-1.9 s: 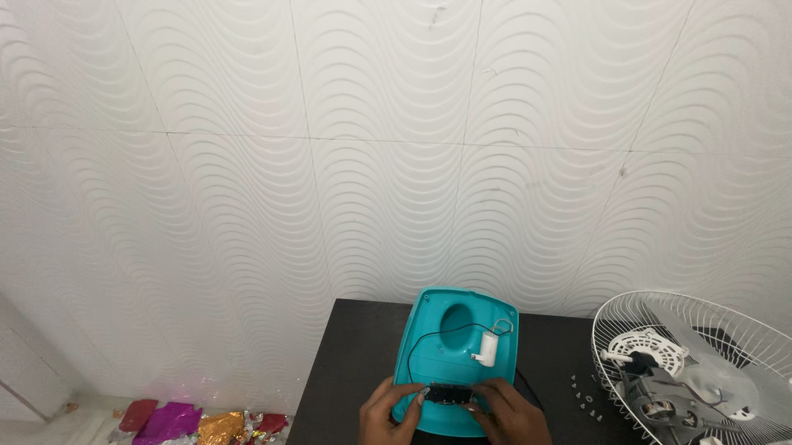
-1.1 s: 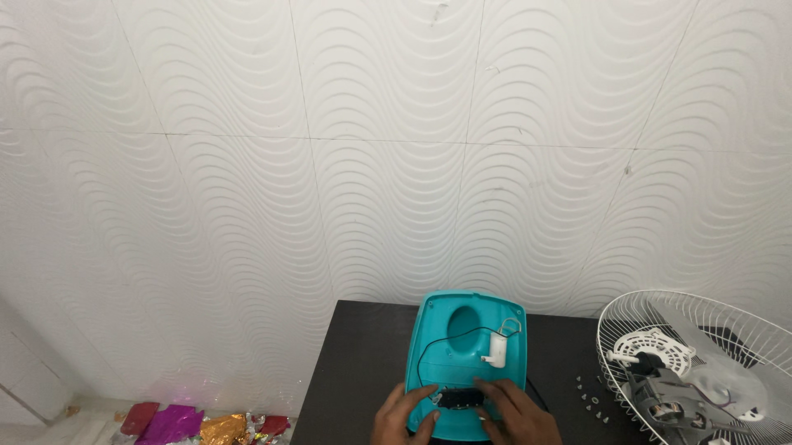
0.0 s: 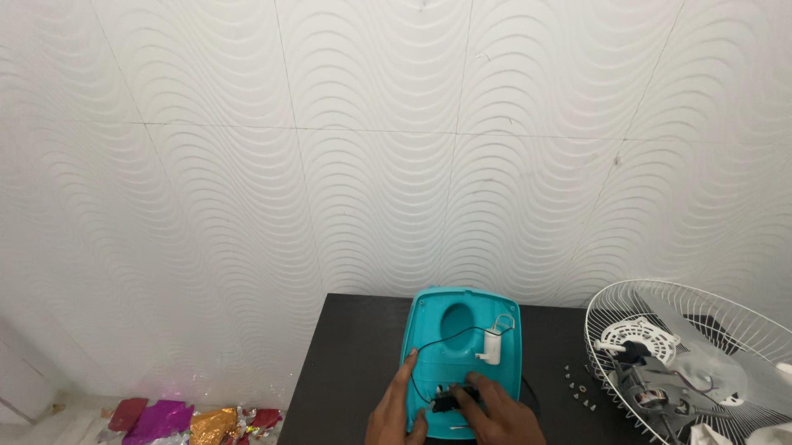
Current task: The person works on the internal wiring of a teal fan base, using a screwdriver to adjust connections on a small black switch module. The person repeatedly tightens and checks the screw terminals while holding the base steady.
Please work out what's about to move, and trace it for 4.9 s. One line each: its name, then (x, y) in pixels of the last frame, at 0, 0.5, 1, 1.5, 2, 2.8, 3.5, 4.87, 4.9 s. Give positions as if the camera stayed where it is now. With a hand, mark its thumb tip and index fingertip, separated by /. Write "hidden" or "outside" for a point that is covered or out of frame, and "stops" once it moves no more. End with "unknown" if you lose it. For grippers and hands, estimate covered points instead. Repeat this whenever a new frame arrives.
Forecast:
black switch module: (454, 400) (454, 401) (456, 403) (459, 407) (456, 407) (455, 406) (471, 402) hidden hidden
yellow-handled screwdriver: hidden hidden hidden hidden hidden hidden (545, 417) (525, 403) (525, 404)
left hand: (418, 408)/(411, 350) (422, 412)/(408, 345) (425, 413)/(404, 345) (429, 414)/(406, 348) (428, 415)/(405, 346) (429, 415)/(400, 344) (470, 424)/(478, 396) (474, 404)/(488, 384) (475, 404)/(490, 384)
right hand: (464, 409)/(457, 388) (461, 414)/(455, 392) (469, 408)/(457, 394) (469, 422)/(457, 399) (463, 424)/(461, 399) (467, 424)/(450, 398) (518, 401)/(551, 370) (499, 391)/(500, 388) (499, 391)/(499, 387)

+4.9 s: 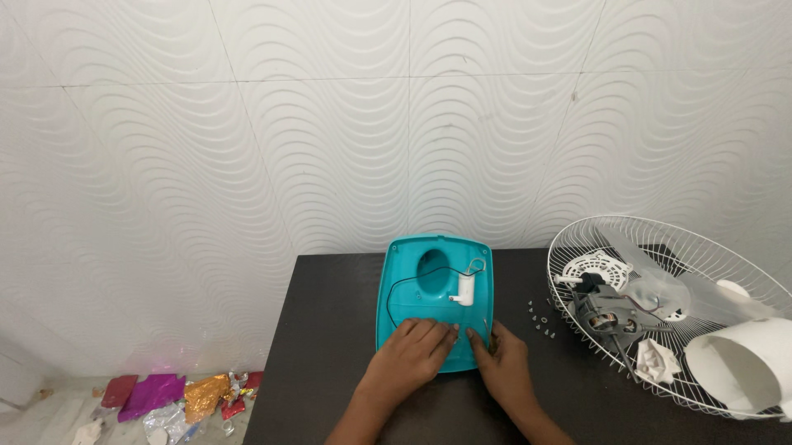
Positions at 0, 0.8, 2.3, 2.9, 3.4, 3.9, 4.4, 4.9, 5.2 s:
teal fan base: (436, 304) (438, 292) (428, 291) (421, 287) (424, 288) (426, 288) (419, 287) (419, 288) (416, 281)
yellow-handled screwdriver: (494, 342) (500, 311) (523, 343) hidden hidden (484, 353) (484, 339) (483, 324) (483, 314)
left hand: (444, 345)/(456, 326) (400, 306)/(401, 300) (396, 309)/(402, 303) (393, 307)/(398, 301) (394, 308)/(398, 305) (395, 307)/(401, 304) (441, 333)/(442, 307) (434, 335)/(441, 315) (443, 335)/(446, 316)
right hand: (469, 333)/(470, 330) (483, 312)/(510, 292) (500, 322)/(517, 314) (454, 311)/(455, 322) (457, 335)/(461, 329) (467, 333)/(474, 311) (457, 331)/(453, 326) (458, 326)/(456, 324) (454, 315)/(453, 313)

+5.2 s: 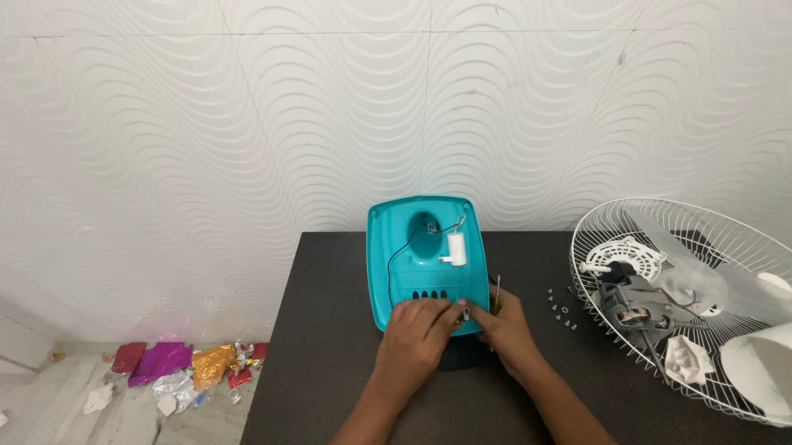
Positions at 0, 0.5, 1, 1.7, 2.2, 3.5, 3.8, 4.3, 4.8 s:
teal fan base: (427, 266) (441, 270) (439, 271) (455, 270) (454, 270) stops
black switch module: (453, 315) (447, 317) (463, 303) (464, 302) (455, 309) (454, 306) (455, 306) (455, 301) (448, 329)
white plastic part with black wire: (455, 250) (455, 250) (455, 250) (455, 250) (455, 250) (455, 250) (484, 263) (490, 262) (473, 255)
yellow-handled screwdriver: (496, 303) (497, 311) (497, 321) hidden hidden hidden hidden hidden hidden
left hand: (455, 325)/(459, 306) (444, 325)/(454, 306) (420, 313)/(432, 290) (433, 326)/(414, 309) (428, 323)/(413, 310) (428, 286)/(417, 281) (432, 261)/(426, 263) (410, 259)/(408, 254) (406, 262)/(410, 250)
right hand: (465, 302)/(464, 300) (471, 299)/(467, 286) (479, 289)/(461, 292) (468, 317)/(474, 293) (464, 318)/(464, 294) (464, 315)/(466, 293) (463, 316)/(466, 294) (479, 319)/(466, 290) (466, 259)/(484, 237)

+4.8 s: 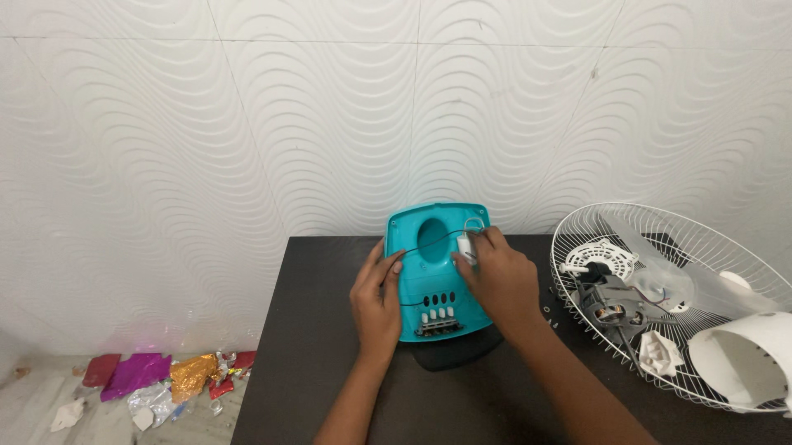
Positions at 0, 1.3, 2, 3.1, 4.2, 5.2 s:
black switch module: (439, 325) (439, 321) (446, 317) (454, 320) (439, 300) (436, 299)
white plastic part with black wire: (467, 250) (448, 252) (443, 248) stops
left hand: (398, 262)/(402, 251) (426, 277)/(438, 282) (441, 348)/(437, 318) (454, 322)/(448, 315) (425, 290)/(430, 265) (424, 291)/(426, 268)
right hand: (455, 258)/(472, 237) (447, 331)/(436, 317) (464, 300)/(467, 296) (476, 293)/(480, 295) (477, 299)/(480, 302) (463, 314)/(466, 310)

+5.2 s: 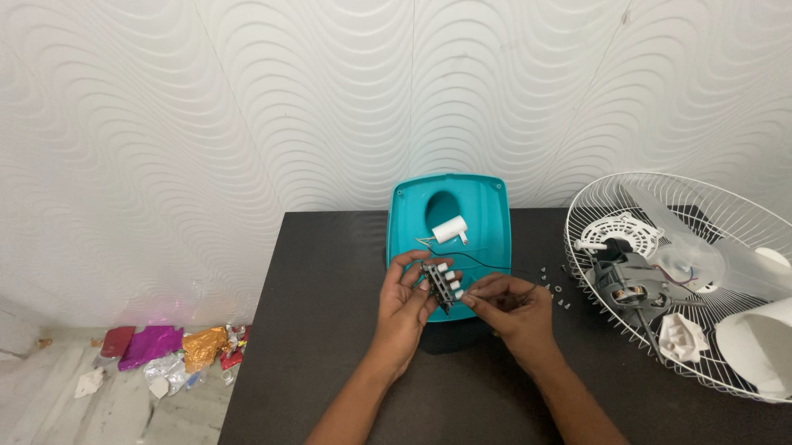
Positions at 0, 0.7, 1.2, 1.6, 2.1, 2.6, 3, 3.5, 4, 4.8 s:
black switch module: (441, 286) (458, 300) (460, 304) (460, 303) (459, 302) (460, 304) (462, 303) (468, 300) (454, 300) (416, 291)
left hand: (427, 277)/(431, 252) (455, 295)/(445, 262) (455, 294)/(428, 285) (455, 292)/(428, 283) (454, 291)/(428, 283) (454, 294)/(430, 281) (455, 295)/(434, 278) (458, 298)/(442, 276) (449, 287)/(451, 268) (384, 264)/(426, 252)
right hand: (470, 301)/(474, 297) (502, 275)/(501, 284) (495, 277)/(501, 290) (497, 275)/(502, 290) (495, 275)/(501, 290) (473, 297)/(473, 291) (474, 293)/(468, 289) (476, 288)/(476, 284) (499, 279)/(503, 286) (469, 307)/(477, 304)

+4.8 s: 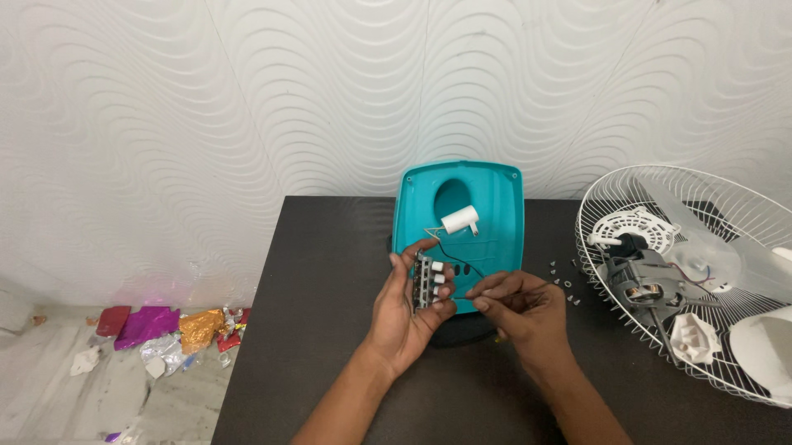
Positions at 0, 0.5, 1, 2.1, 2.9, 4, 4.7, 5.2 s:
black switch module: (426, 282) (430, 269) (440, 255) (452, 279) (454, 282) (455, 280) (457, 285) (460, 288)
white plastic part with black wire: (460, 220) (461, 216) (460, 199) (458, 216) stops
yellow-handled screwdriver: (519, 316) (519, 286) (507, 283) (510, 314) (511, 316) (505, 317) (501, 323) (500, 327)
left hand: (394, 252)/(438, 241) (412, 255)/(435, 239) (447, 257)/(441, 235) (468, 303)/(445, 257) (469, 303)/(447, 260) (469, 302)/(453, 255) stops
right hand: (480, 299)/(488, 296) (463, 282)/(474, 282) (468, 268)/(476, 269) (483, 267)/(481, 268) (481, 271)/(481, 272) (478, 272)/(477, 276) (474, 278)/(473, 281) (471, 272)/(466, 287)

